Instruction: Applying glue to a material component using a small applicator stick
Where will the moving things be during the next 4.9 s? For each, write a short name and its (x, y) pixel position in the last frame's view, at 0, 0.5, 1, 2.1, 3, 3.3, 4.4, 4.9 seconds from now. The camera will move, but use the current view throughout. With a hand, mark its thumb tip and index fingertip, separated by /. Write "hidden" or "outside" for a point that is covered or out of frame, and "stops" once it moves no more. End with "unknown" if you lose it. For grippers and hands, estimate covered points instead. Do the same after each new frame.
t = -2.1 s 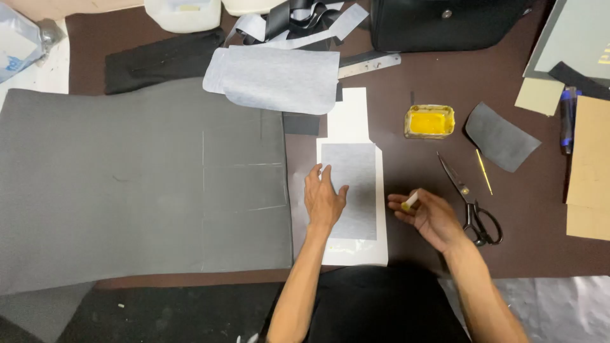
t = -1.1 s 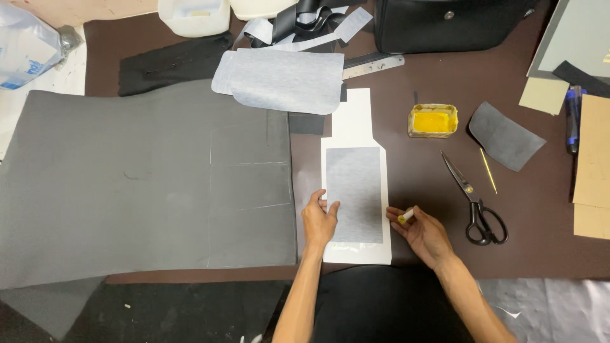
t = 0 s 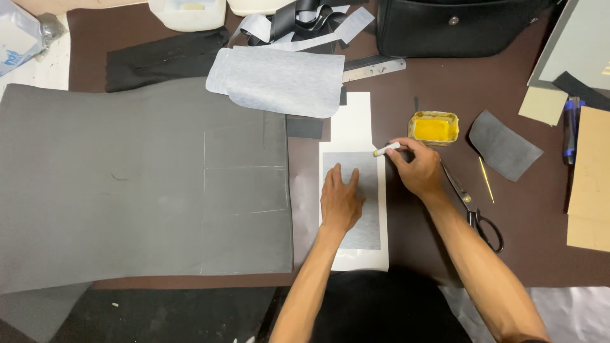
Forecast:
small white glue applicator stick: (386, 150) (364, 145) (357, 147) (320, 152) (332, 149) (325, 150) (344, 146) (332, 151)
left hand: (363, 201)/(355, 173) (373, 211)/(359, 170) (372, 212)/(359, 170) (371, 213)/(359, 177) (354, 194)/(332, 166) stops
right hand: (387, 151)/(391, 143) (363, 147)/(364, 142) (356, 151)/(356, 145) (322, 155)/(318, 149) (335, 153)/(331, 146) (326, 152)/(324, 146) (347, 150)/(347, 147) (336, 153)/(335, 150)

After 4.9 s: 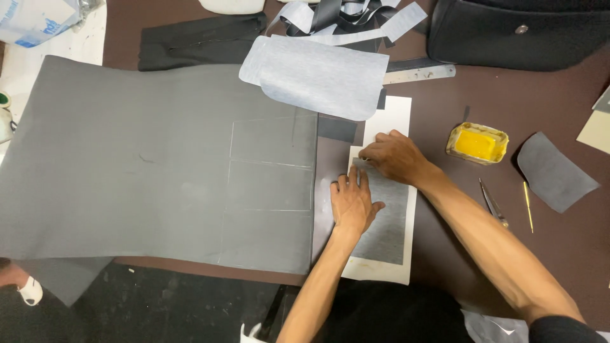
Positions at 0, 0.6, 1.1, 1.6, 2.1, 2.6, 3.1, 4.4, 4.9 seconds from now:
small white glue applicator stick: (363, 158) (392, 156) (437, 140) (476, 136) (507, 154) (423, 167) (401, 161) (404, 162) (415, 159)
left hand: (383, 207)/(363, 173) (383, 206)/(363, 173) (382, 206)/(362, 174) (371, 205)/(390, 178) (377, 210)/(397, 181) stops
right hand: (367, 160)/(366, 157) (395, 159)/(396, 155) (437, 143)/(439, 136) (478, 138)/(475, 135) (509, 153)/(512, 151) (423, 170)/(423, 164) (402, 165)/(403, 159) (407, 164)/(408, 164) (416, 162)/(417, 154)

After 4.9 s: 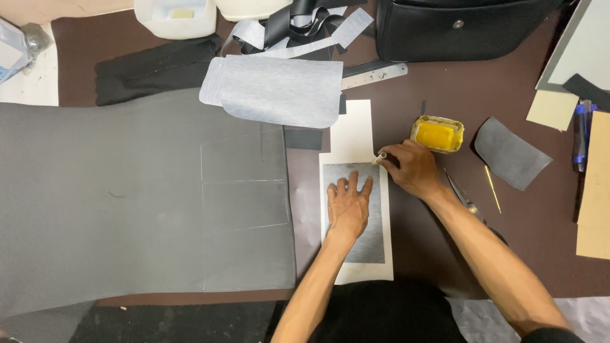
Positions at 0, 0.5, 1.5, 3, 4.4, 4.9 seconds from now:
small white glue applicator stick: (380, 158) (367, 160) (361, 159) (435, 130) (378, 161) (383, 162)
right hand: (381, 161)/(382, 153) (366, 164)/(367, 157) (359, 162)/(362, 157) (435, 133)/(441, 127) (375, 163)/(381, 159) (382, 163)/(387, 159)

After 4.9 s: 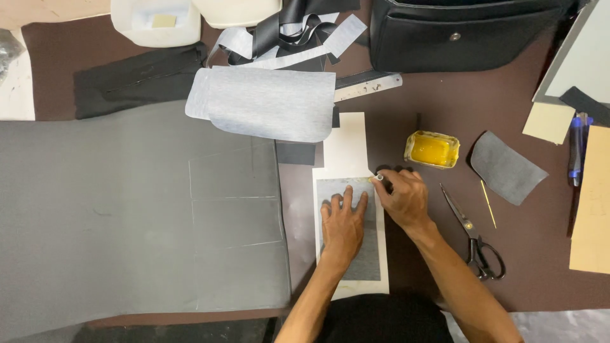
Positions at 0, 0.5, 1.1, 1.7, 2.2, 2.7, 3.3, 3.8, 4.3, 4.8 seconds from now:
small white glue applicator stick: (376, 178) (342, 179) (411, 164) (440, 141) (343, 173) (334, 179) (348, 179) (432, 149) (478, 141) (388, 182)
left hand: (356, 218)/(364, 197) (357, 217)/(358, 208) (357, 217)/(363, 197) (355, 216)/(357, 196) (352, 216)/(355, 200) (351, 216)/(351, 201) (352, 220)/(354, 199) (348, 216)/(355, 195) (350, 214)/(355, 196) (368, 227)/(363, 194)
right hand: (375, 179)/(381, 175) (340, 181)/(344, 177) (413, 167)/(422, 164) (444, 143)/(450, 138) (342, 174)/(349, 169) (329, 180)/(334, 176) (351, 181)/(351, 176) (434, 153)/(438, 147) (486, 139)/(496, 140) (388, 182)/(388, 172)

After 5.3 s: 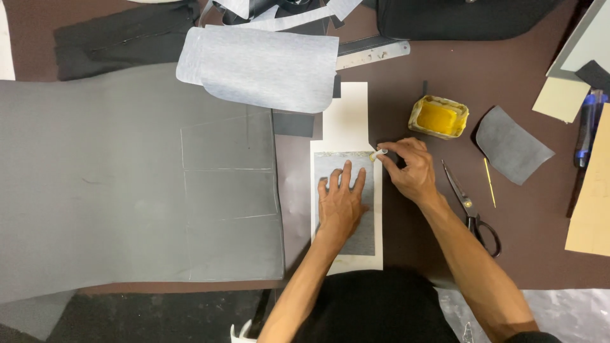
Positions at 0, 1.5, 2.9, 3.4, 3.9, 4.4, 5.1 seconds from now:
small white glue applicator stick: (378, 154) (381, 189) (403, 194) (379, 187) (377, 181) (386, 208) (439, 115)
left hand: (367, 208)/(362, 172) (362, 204)/(362, 173) (364, 213)/(362, 194) (366, 228)/(363, 197) (367, 229)/(363, 198) (366, 229)/(363, 197) (368, 230)/(364, 209)
right hand: (378, 155)/(380, 147) (381, 189)/(384, 184) (408, 193)/(416, 177) (380, 188)/(384, 182) (377, 183)/(380, 177) (384, 209)/(390, 204) (436, 114)/(448, 108)

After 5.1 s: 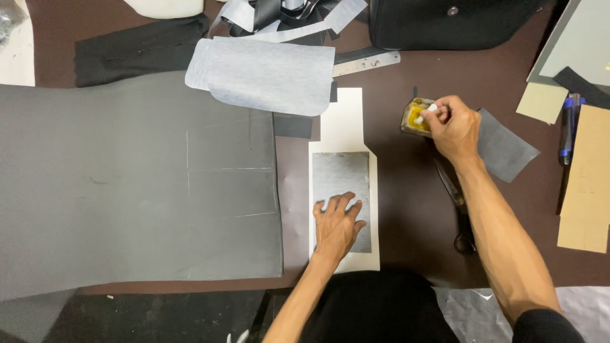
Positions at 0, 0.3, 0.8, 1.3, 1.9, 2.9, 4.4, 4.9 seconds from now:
small white glue applicator stick: (426, 113) (448, 112) (389, 210) (373, 208) (369, 203) (364, 195) (440, 121) (466, 124)
left hand: (362, 224)/(358, 205) (361, 223)/(359, 205) (362, 242)/(357, 204) (361, 250)/(356, 205) stops
right hand: (424, 113)/(434, 107) (453, 108)/(460, 107) (395, 208)/(398, 201) (374, 211)/(377, 204) (369, 205)/(370, 200) (371, 201)/(367, 199) (440, 122)/(444, 114) (473, 121)/(481, 123)

